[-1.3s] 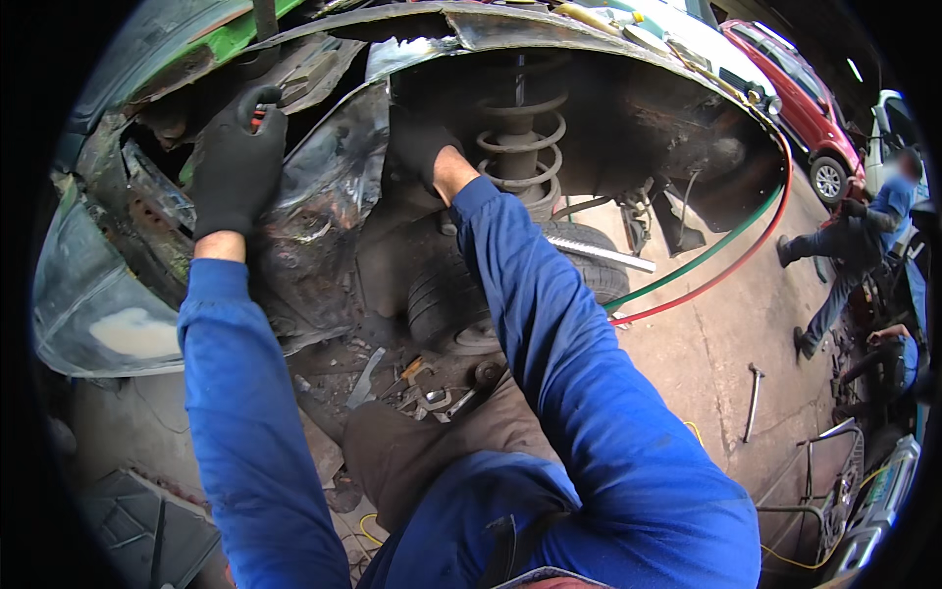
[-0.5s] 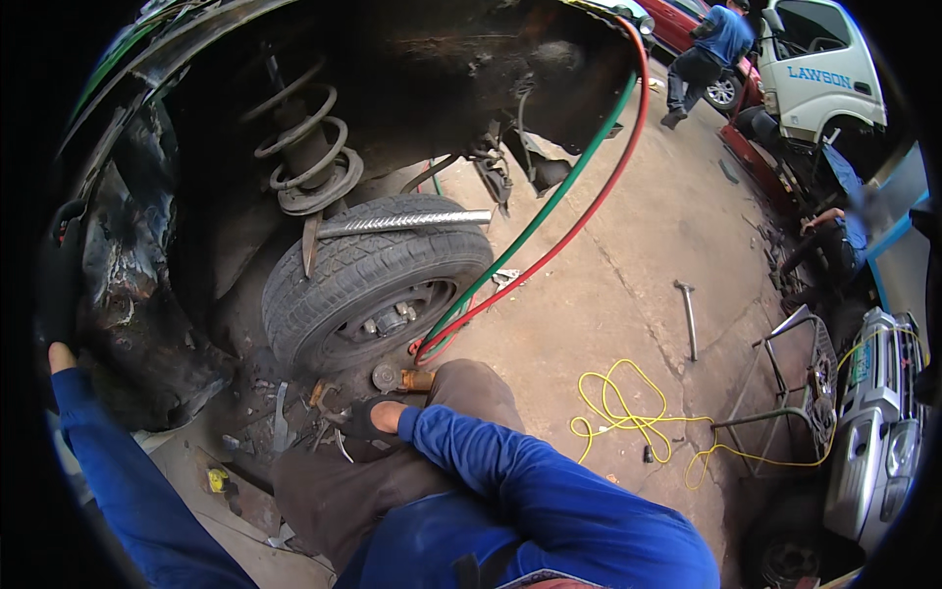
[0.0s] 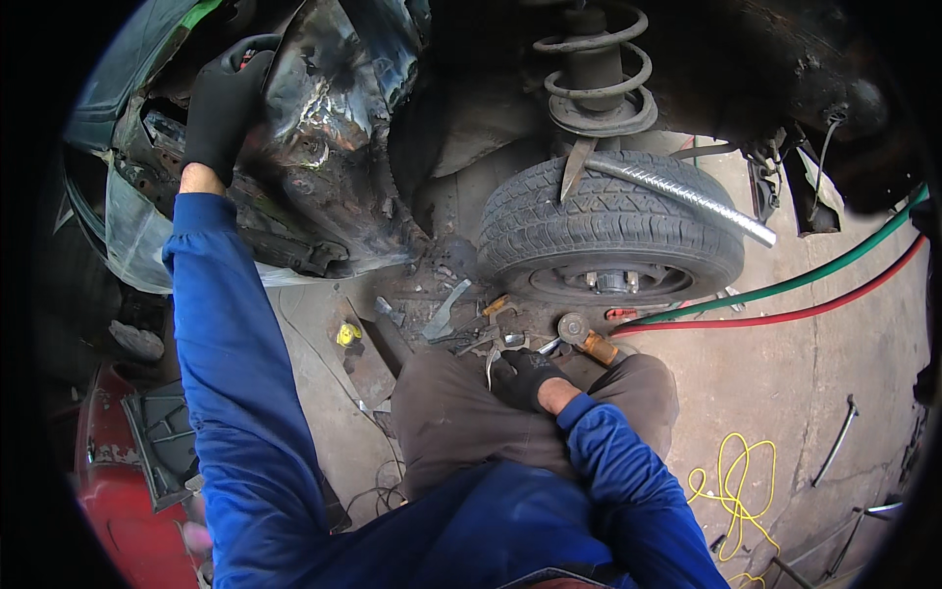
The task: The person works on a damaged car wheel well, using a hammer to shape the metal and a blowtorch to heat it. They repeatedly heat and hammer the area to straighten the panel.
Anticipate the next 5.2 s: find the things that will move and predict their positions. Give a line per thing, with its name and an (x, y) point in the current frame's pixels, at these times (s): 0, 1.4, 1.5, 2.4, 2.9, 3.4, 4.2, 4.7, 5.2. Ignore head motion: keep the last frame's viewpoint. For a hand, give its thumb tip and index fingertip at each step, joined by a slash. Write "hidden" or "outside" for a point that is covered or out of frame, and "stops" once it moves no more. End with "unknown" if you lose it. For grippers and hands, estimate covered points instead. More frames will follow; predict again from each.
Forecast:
pick hammer with silver handle: (662, 186) (577, 203) (526, 229) (468, 92) (468, 97) (469, 93) (499, 148) (519, 325) (595, 383)
small orange lighter: (246, 59) hidden hidden (219, 73) (217, 72) hidden hidden hidden hidden
left hand: (254, 73)/(274, 47) (212, 71)/(220, 68) (211, 74)/(220, 72) (242, 59)/(244, 48) (234, 58)/(238, 48) (224, 58)/(228, 53) (197, 77)/(203, 80) (193, 77)/(192, 87) (187, 87)/(194, 71)
right hand: (496, 381)/(499, 363) (636, 259)/(649, 230) (587, 287)/(593, 254) (450, 144)/(458, 124) (464, 141)/(465, 132) (454, 128)/(474, 110) (485, 206)/(493, 170) (564, 385)/(547, 336) (619, 418)/(614, 394)

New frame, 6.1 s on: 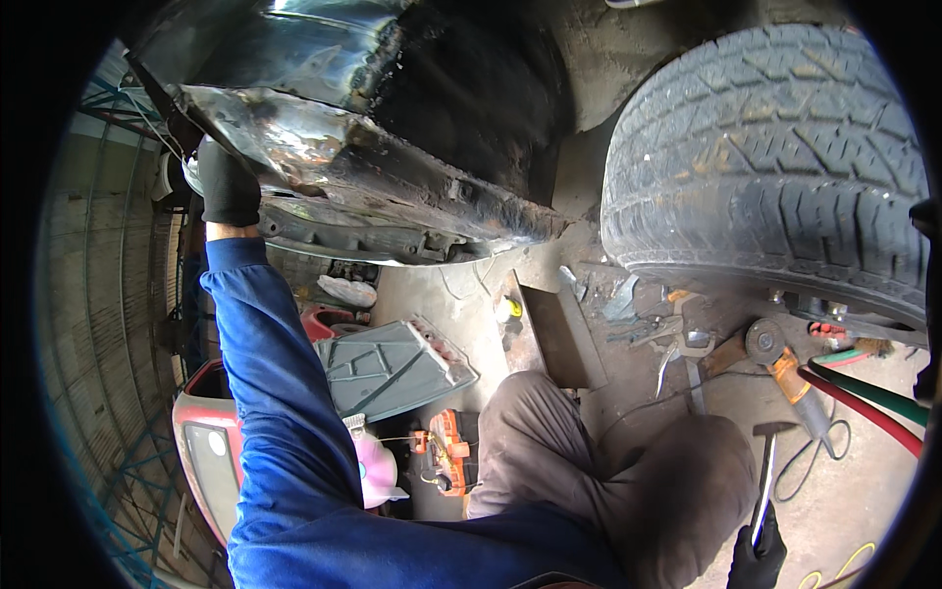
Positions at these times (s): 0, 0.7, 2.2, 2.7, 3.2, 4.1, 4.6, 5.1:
pick hammer with silver handle: (765, 479) (600, 164) outside outside outside hidden hidden hidden
left hand: (244, 128)/(246, 114) (252, 113)/(264, 100) (231, 137)/(240, 140) (229, 118)/(239, 103) (214, 117)/(215, 102) (261, 179)/(242, 179) (220, 224)/(238, 192) (221, 223)/(236, 192)
right hand: (746, 528)/(768, 503) (677, 335)/(684, 209) (562, 23)/outside (512, 23)/outside outside outside outside/(769, 1) outside

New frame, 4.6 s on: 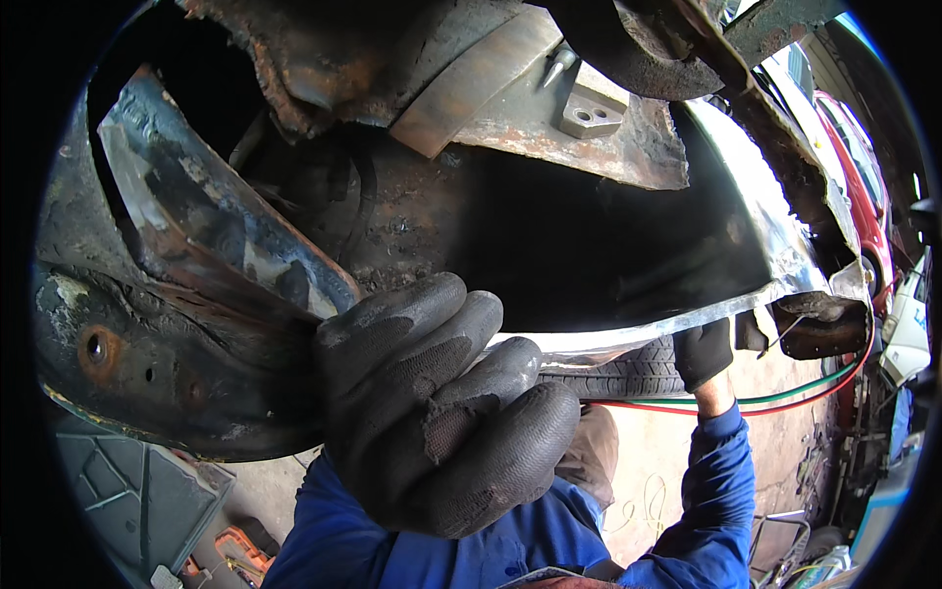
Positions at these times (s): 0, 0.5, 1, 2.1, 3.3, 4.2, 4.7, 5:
pick hammer with silver handle: hidden hidden hidden (636, 301) (605, 511) hidden hidden hidden
brass gas torch with red and green hoses: hidden hidden hidden hidden (854, 259) (836, 216) (885, 246) (893, 394)
small orange lighter: hidden hidden hidden (332, 385) hidden (342, 306) (356, 321) (490, 347)
left hand: (563, 491)/(536, 391) (558, 486)/(530, 391) (559, 422)/(542, 393) (384, 300)/(373, 196) (339, 193)/(343, 132) (388, 232)/(389, 159) (401, 246)/(404, 170) (425, 337)/(413, 181)
right hand: (685, 311)/(687, 311) (690, 302)/(681, 309) (682, 304)/(680, 301) (637, 347)/(628, 324) (608, 516)/(621, 509) (841, 238)/(855, 234) (875, 271)/(890, 266) (863, 422)/(869, 395)

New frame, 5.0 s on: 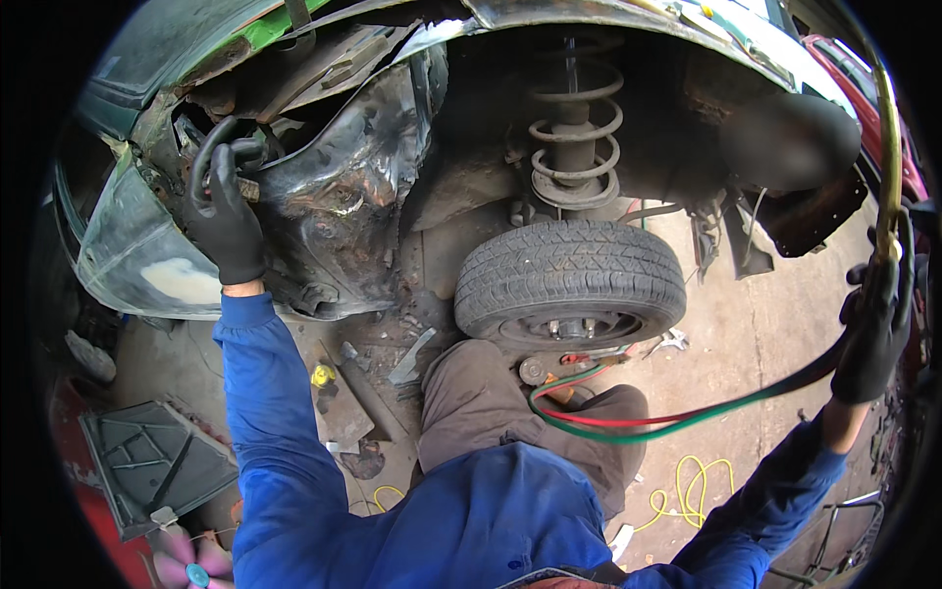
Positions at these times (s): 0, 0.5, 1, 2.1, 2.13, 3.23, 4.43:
brass gas torch with red and green hoses: (889, 162) (711, 326) (617, 357) (604, 293) (604, 289) (572, 343) (591, 309)
small orange lighter: (298, 194) (397, 215) (496, 240) (622, 403) (618, 397) (489, 227) (597, 357)
left hand: (224, 149)/(229, 120) (474, 262)/(491, 264) (481, 212)/(503, 208) (627, 410)/(646, 368) (624, 405)/(643, 364) (470, 192)/(507, 210) (626, 374)/(628, 361)
right hand: (889, 264)/(887, 232) (682, 501)/(715, 466) (629, 492)/(639, 467) (658, 392)/(647, 351) (651, 391)/(643, 349) (612, 481)/(616, 449) (602, 448)/(614, 414)

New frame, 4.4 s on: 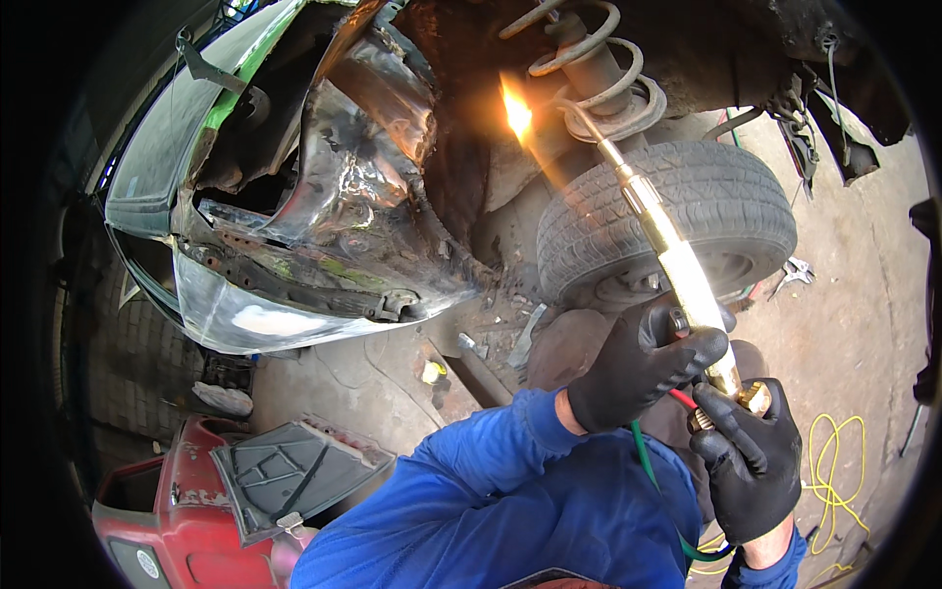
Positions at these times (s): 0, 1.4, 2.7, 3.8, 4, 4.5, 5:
brass gas torch with red and green hoses: (674, 258) (645, 224) (510, 167) (504, 168) stops
small orange lighter: (679, 322) (593, 350) (482, 290) stops
left hand: (716, 343)/(722, 321) (647, 381)/(640, 314) (538, 288)/(509, 234) (532, 287)/(503, 235) stops
right hand: (684, 446)/(704, 398) (704, 380)/(714, 333) (557, 244)/(558, 224) (550, 244)/(550, 226) stops

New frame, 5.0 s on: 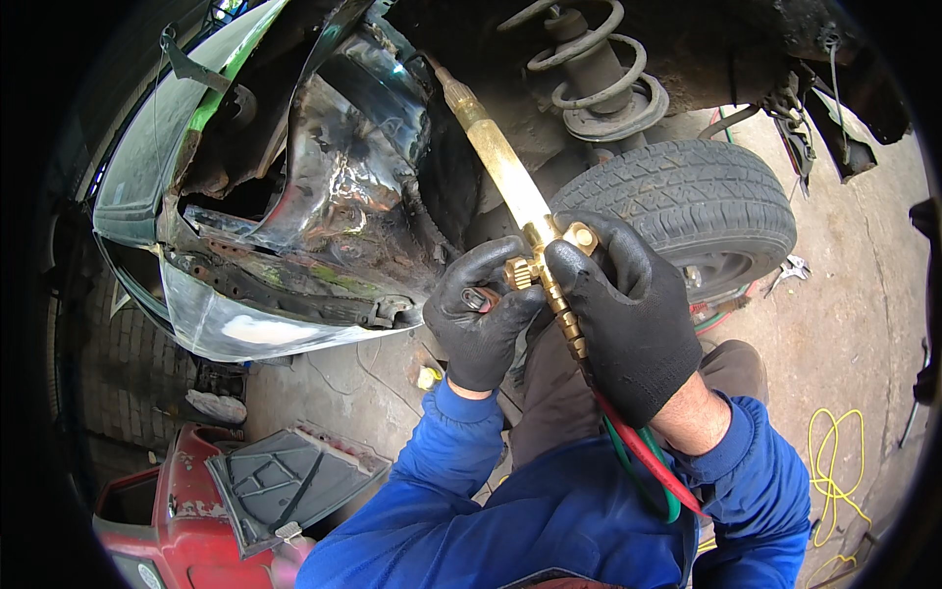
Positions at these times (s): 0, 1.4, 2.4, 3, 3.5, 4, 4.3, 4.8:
brass gas torch with red and green hoses: (505, 171) (520, 168) (501, 185) (488, 176) (489, 182) (494, 210) (489, 221) (463, 232)
left hand: (542, 297)/(502, 245) (530, 175)/(544, 162) (485, 146)/(516, 136) (468, 137)/(501, 128) (467, 144)/(499, 134) (471, 172)/(504, 158) (465, 176)/(499, 163) (436, 177)/(471, 165)
right hand: (560, 254)/(555, 233) (564, 300)/(579, 237) (521, 290)/(541, 250) (521, 265)/(532, 230) (522, 272)/(531, 240) (648, 323)/(646, 274) (779, 340)/(780, 330) (736, 470)/(750, 475)

